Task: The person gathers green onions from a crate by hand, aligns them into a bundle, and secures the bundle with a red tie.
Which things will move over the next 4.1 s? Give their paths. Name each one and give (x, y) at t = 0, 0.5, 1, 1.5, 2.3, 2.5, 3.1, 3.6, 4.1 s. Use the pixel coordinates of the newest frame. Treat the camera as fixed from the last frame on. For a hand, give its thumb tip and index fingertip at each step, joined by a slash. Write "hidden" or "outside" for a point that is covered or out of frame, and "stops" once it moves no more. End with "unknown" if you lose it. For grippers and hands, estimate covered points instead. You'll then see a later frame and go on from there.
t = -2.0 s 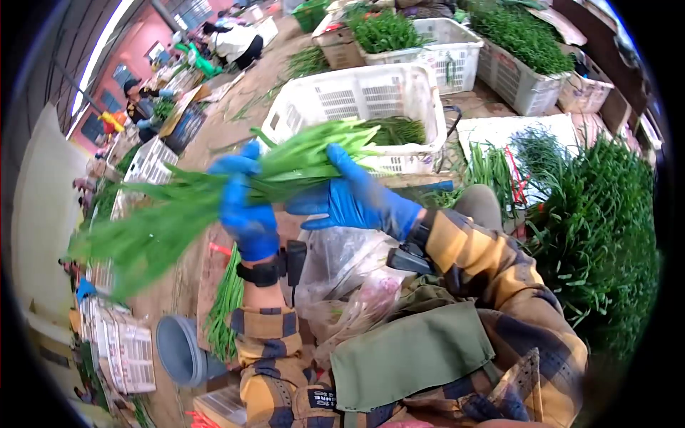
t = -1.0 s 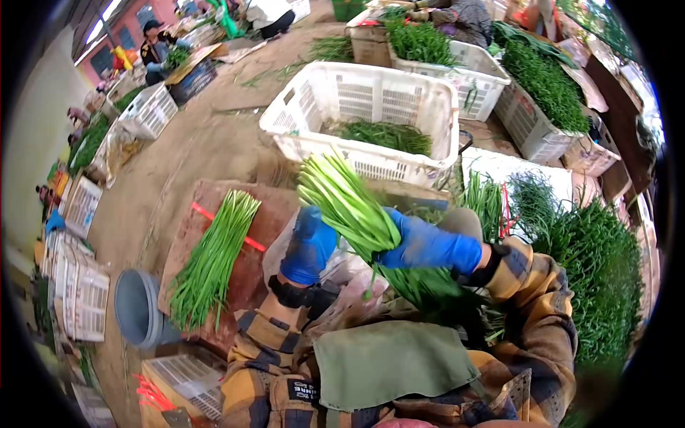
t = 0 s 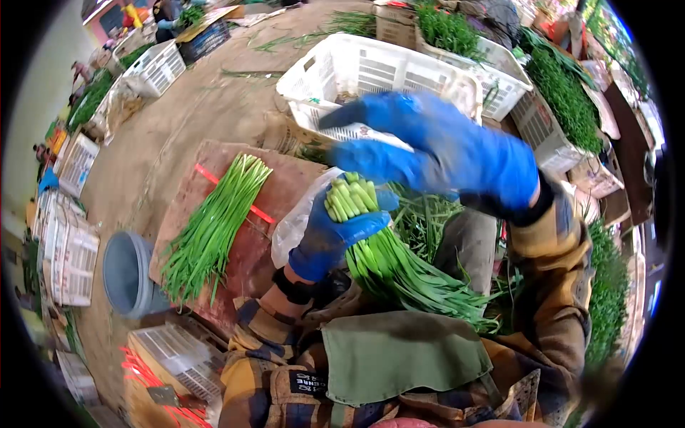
bunch of green onions: (394, 262) (407, 270) (365, 246) (359, 233) (125, 228) (114, 189) (212, 206) stops
left hand: (379, 221)/(374, 186) (361, 211)/(352, 187) (355, 186)/(346, 167) (373, 242)/(350, 186) (90, 175)/(96, 145) (123, 172)/(121, 151) (224, 188)/(208, 163) (248, 189)/(223, 165) (254, 204)/(225, 165)
right hand: (352, 170)/(328, 126) (335, 251)/(317, 194) (352, 272)/(371, 181) (345, 254)/(337, 212) (283, 212)/(276, 209) (262, 228)/(257, 228) (333, 151)/(328, 144) (292, 159)/(277, 143) (256, 193)/(226, 159)

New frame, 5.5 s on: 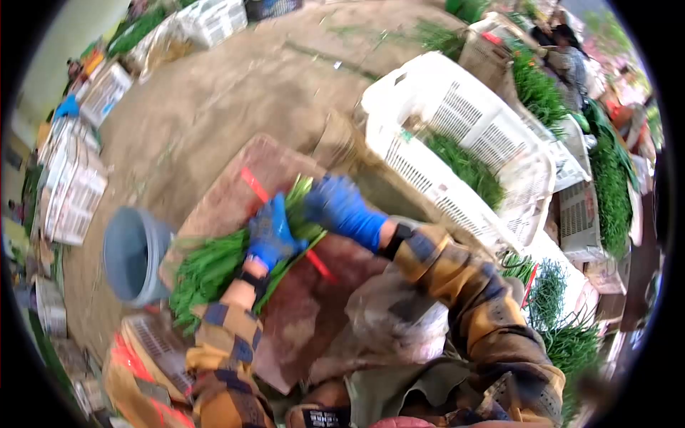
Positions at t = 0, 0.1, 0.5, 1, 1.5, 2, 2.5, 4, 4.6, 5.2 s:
bunch of green onions: (248, 251) (248, 248) (246, 249) (258, 247) (247, 251) (258, 247) (355, 203) stops
bunch of green onions: hidden hidden hidden hidden hidden hidden hidden (425, 180) (436, 168) (464, 145)
left hand: (304, 239)/(281, 193) (304, 242)/(279, 194) (303, 243)/(282, 199) (301, 242)/(283, 197) (309, 258)/(276, 196) (297, 250)/(276, 201) (339, 243)/(319, 158) (426, 109)/(426, 114) (425, 109)/(425, 112) (470, 135)/(455, 115)
right hand: (311, 209)/(317, 202) (310, 209)/(318, 203) (313, 198)/(322, 194) (364, 207)/(345, 167) (308, 235)/(284, 195) (340, 231)/(317, 181) (548, 219)/(548, 210) (415, 188)/(428, 167) (438, 174)/(431, 167) (457, 159)/(460, 141)

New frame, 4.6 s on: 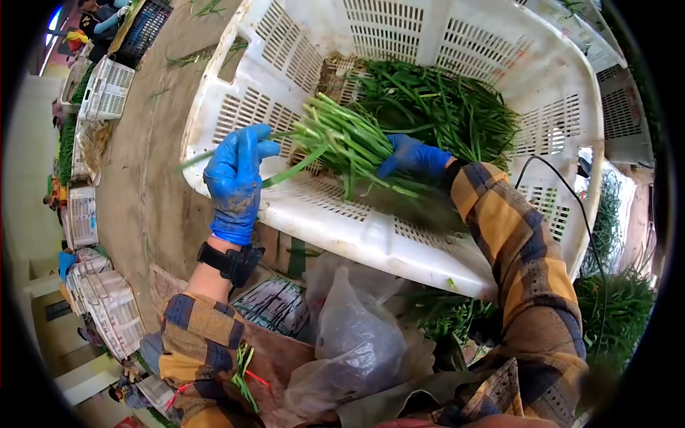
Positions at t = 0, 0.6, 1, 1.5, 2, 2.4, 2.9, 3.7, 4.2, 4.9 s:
bunch of green onions: (375, 158) (371, 165) (363, 186) (401, 212) (394, 227) (336, 264) (187, 370) hidden hidden hidden
left hand: (247, 134)/(261, 127) (353, 170)/(301, 112) (324, 159)/(305, 133) (347, 187)/(323, 138) (370, 203)/(342, 149) (239, 260)/(225, 167) unknown
right hand: (378, 174)/(369, 155) (372, 194)/(371, 132) (370, 229)/(371, 175) (472, 205)/(455, 103) (371, 157)/(354, 137) (445, 90)/(434, 98) (341, 149)/(368, 94) unknown

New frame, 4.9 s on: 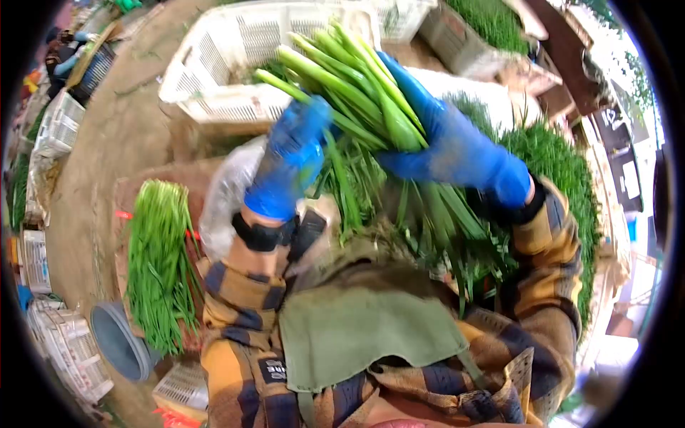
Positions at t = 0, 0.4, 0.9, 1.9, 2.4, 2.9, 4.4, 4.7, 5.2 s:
bunch of green onions: (401, 144) (332, 190) (348, 202) (309, 191) (317, 152) (281, 156) (233, 136) (237, 144) (261, 134)
left hand: (313, 117)/(313, 84) (319, 142)/(318, 131) (320, 171)/(324, 135) (273, 142)/(277, 128) (351, 191)/(305, 111) (308, 170)/(305, 143) (250, 130)/(227, 93) (264, 134)/(248, 100) (300, 145)/(286, 110)
right hand: (389, 157)/(380, 59) (326, 201)/(330, 127) (239, 110)/(191, 100) (299, 220)/(289, 149) (305, 131)/(292, 111) (280, 64)/(267, 73) (271, 194)/(250, 170) (284, 199)/(257, 178) (227, 27)/(195, 7)

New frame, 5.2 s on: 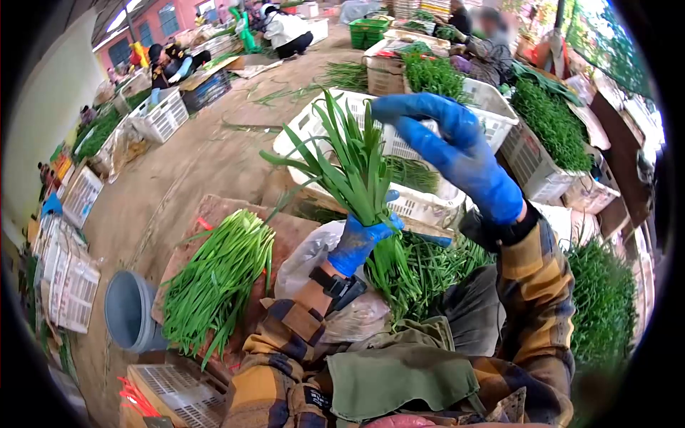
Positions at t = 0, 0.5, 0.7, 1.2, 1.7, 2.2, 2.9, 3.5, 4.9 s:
bunch of green onions: (371, 209) (381, 239) (344, 240) (337, 231) (363, 215) (380, 232) (387, 235) (350, 232) (308, 249)
left hand: (399, 226)/(395, 197) (401, 265)/(404, 216) (362, 252)/(366, 205) (349, 232)/(348, 204) (382, 220)/(380, 207) (402, 240)/(399, 225) (408, 251)/(407, 225) (370, 231)/(367, 203) (251, 220)/(259, 213)
right hand: (404, 129)/(387, 107) (409, 132)/(405, 133) (434, 156)/(424, 165) (442, 154)/(429, 159) (421, 142)/(400, 141) (357, 108)/(355, 115) (377, 141)/(378, 146) (486, 152)/(473, 158) (428, 202)/(429, 199)

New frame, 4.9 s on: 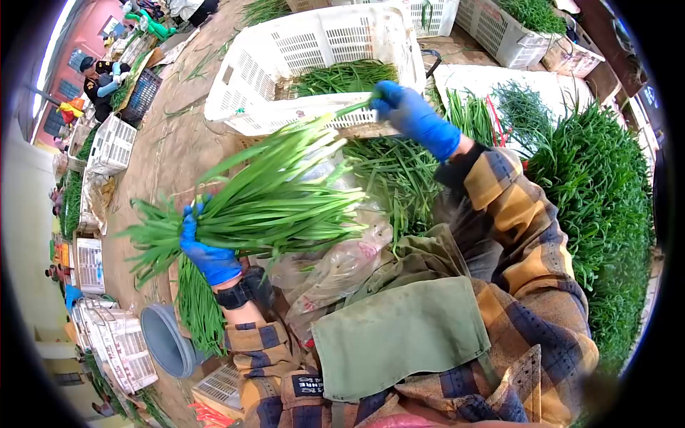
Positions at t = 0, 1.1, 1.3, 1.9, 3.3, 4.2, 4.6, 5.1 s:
bunch of green onions: (257, 214) (238, 223) (239, 223) (246, 210) (249, 223) stops
left hand: (187, 217)/(190, 206) (178, 232)/(174, 220) (180, 235)/(176, 221) (183, 223)/(187, 214) (182, 236)/(185, 226) (178, 236)/(180, 228) (183, 231)/(181, 212) (181, 235)/(186, 223)
right hand: (371, 104)/(372, 100) (324, 178)/(317, 169) (314, 159)/(315, 170) (304, 201)/(310, 187) (346, 111)/(349, 126) (364, 141)/(367, 141) (305, 158)/(306, 159) (385, 142)/(388, 138)

